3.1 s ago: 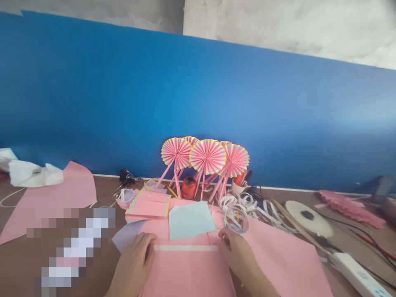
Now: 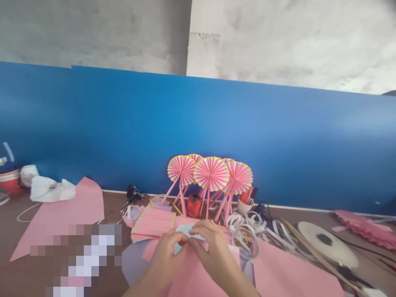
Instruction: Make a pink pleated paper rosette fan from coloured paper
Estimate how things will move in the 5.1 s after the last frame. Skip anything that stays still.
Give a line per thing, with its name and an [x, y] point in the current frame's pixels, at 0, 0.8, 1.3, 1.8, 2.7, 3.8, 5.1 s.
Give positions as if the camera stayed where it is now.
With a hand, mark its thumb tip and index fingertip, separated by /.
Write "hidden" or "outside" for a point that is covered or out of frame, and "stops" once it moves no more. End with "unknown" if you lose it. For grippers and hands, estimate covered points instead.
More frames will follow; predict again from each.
pink paper sheet with taped edge: [194, 276] [192, 277] [192, 278] [194, 279] [196, 291] [191, 278] [191, 278]
light blue paper sheet: [185, 231] [185, 231] [185, 231] [185, 231] [185, 231] [189, 231] [204, 249]
white tape backing strip: [233, 248] hidden hidden hidden [233, 226] hidden hidden
left hand: [186, 243]/[189, 251] [189, 239]/[193, 245] [186, 242]/[191, 248] [186, 242]/[191, 250] [157, 268]/[159, 278] [177, 225]/[175, 233] [197, 239]/[196, 239]
right hand: [194, 238]/[189, 239] [194, 238]/[189, 244] [195, 240]/[188, 246] [197, 240]/[192, 245] [239, 228]/[240, 237] [237, 227]/[231, 222] [202, 227]/[196, 225]

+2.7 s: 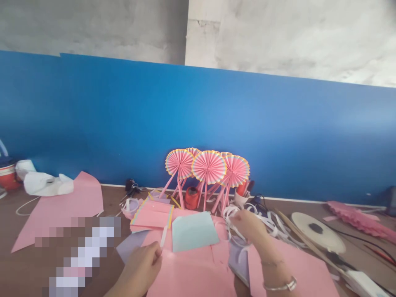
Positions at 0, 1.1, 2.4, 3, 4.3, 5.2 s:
pink paper sheet with taped edge: [193, 276] [188, 264] stops
light blue paper sheet: [194, 231] [185, 222] [203, 236] [194, 218] [169, 195] [170, 195]
left hand: [156, 256]/[158, 265] [175, 217]/[173, 224] [194, 229]/[193, 229] [184, 214]/[186, 215] [165, 197]/[164, 191] [165, 197]/[166, 193]
right hand: [236, 219]/[235, 227] [233, 218]/[227, 213] [199, 218]/[193, 217] [194, 232]/[188, 226] [190, 240]/[194, 228] [191, 236]/[195, 227]

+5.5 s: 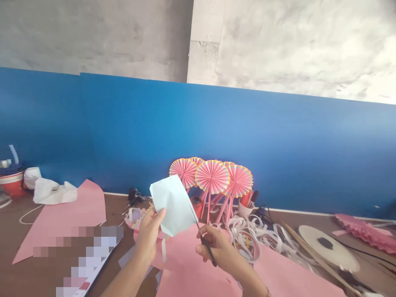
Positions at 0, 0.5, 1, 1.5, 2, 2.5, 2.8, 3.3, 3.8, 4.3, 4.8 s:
light blue paper sheet: [173, 205] [173, 205] [173, 205] [173, 205] [173, 206] [177, 208] [180, 210] [181, 210] [181, 211] [186, 218] [185, 225]
left hand: [170, 207]/[170, 202] [169, 207]/[169, 202] [170, 206]/[169, 202] [169, 206]/[170, 202] [169, 207]/[169, 202] [172, 210]/[174, 205] [175, 211]/[178, 205] [174, 211]/[176, 205] [174, 212]/[177, 205] [179, 217]/[182, 213] [180, 218]/[179, 210]
right hand: [197, 248]/[199, 239] [197, 249]/[199, 239] [197, 250]/[200, 240] [196, 247]/[200, 239] [197, 245]/[201, 239] [197, 245]/[200, 238] [197, 242]/[199, 236] [197, 241]/[199, 236] [196, 242]/[200, 238] [204, 247]/[201, 237] [207, 252]/[200, 238]

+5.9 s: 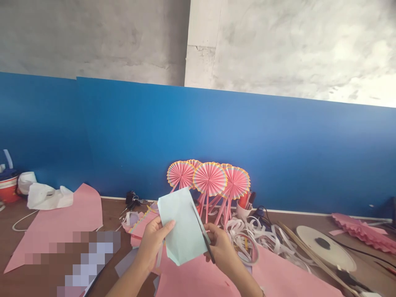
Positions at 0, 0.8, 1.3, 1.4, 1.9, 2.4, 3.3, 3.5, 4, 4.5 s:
light blue paper sheet: [183, 226] [188, 234] [188, 234] [188, 234] [189, 240] [190, 245] [171, 218] [169, 215] [163, 211] [165, 213]
black-handled scissors: [204, 235] [206, 234] [206, 235] [207, 234] [207, 234] [208, 232] [207, 240] [208, 243] [201, 244] [199, 244]
thin light blue paper strip: hidden hidden hidden hidden [205, 225] [206, 224] hidden hidden [211, 278] [211, 278]
left hand: [178, 220]/[178, 215] [183, 226]/[184, 221] [184, 227]/[184, 223] [183, 227]/[185, 222] [186, 230]/[187, 226] [188, 234]/[188, 230] [168, 212]/[167, 210] [166, 210]/[166, 208] [162, 208]/[160, 205] [163, 209]/[162, 208]
right hand: [207, 250]/[198, 236] [202, 243]/[197, 229] [201, 243]/[199, 230] [202, 242]/[199, 230] [201, 241]/[199, 228] [204, 241]/[200, 228] [202, 244]/[202, 234] [201, 244]/[201, 238] [198, 258]/[194, 247] [193, 254]/[191, 245]

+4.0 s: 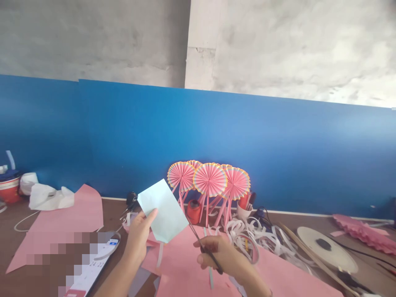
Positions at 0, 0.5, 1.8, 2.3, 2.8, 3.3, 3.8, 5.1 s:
light blue paper sheet: [163, 211] [165, 213] [165, 214] [165, 214] [166, 215] [174, 221] [174, 221] [180, 228]
left hand: [161, 208]/[159, 206] [163, 210]/[162, 209] [163, 212]/[164, 210] [164, 212]/[165, 210] [165, 212]/[166, 211] [172, 216]/[174, 216] [172, 217]/[174, 216] [177, 222]/[178, 221]
right hand: [197, 259]/[194, 247] [193, 255]/[191, 246] [193, 254]/[193, 250] [194, 254]/[194, 250] [194, 255]/[193, 249] [194, 253]/[193, 247] [194, 252]/[195, 248] [197, 249]/[196, 247]

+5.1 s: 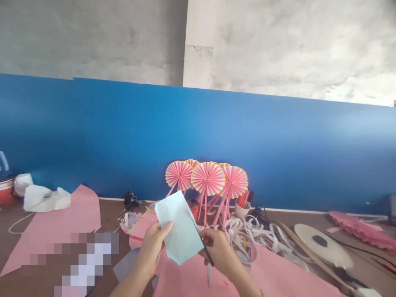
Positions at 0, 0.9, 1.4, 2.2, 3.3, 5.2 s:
light blue paper sheet: [179, 228] [184, 234] [185, 235] [187, 240] [151, 256] [148, 263]
black-handled scissors: [201, 239] [203, 240] [203, 239] [204, 239] [209, 249] [217, 244]
thin light blue paper strip: hidden hidden hidden [199, 222] [186, 234] [186, 234]
left hand: [177, 222]/[177, 221] [180, 225]/[181, 226] [182, 227]/[183, 228] [185, 231]/[186, 232] [139, 248]/[156, 233] unknown
right hand: [197, 248]/[196, 246] [203, 246]/[196, 245] [203, 247]/[195, 244] [202, 244]/[197, 242] [209, 257]/[210, 256] [217, 241]/[216, 237]

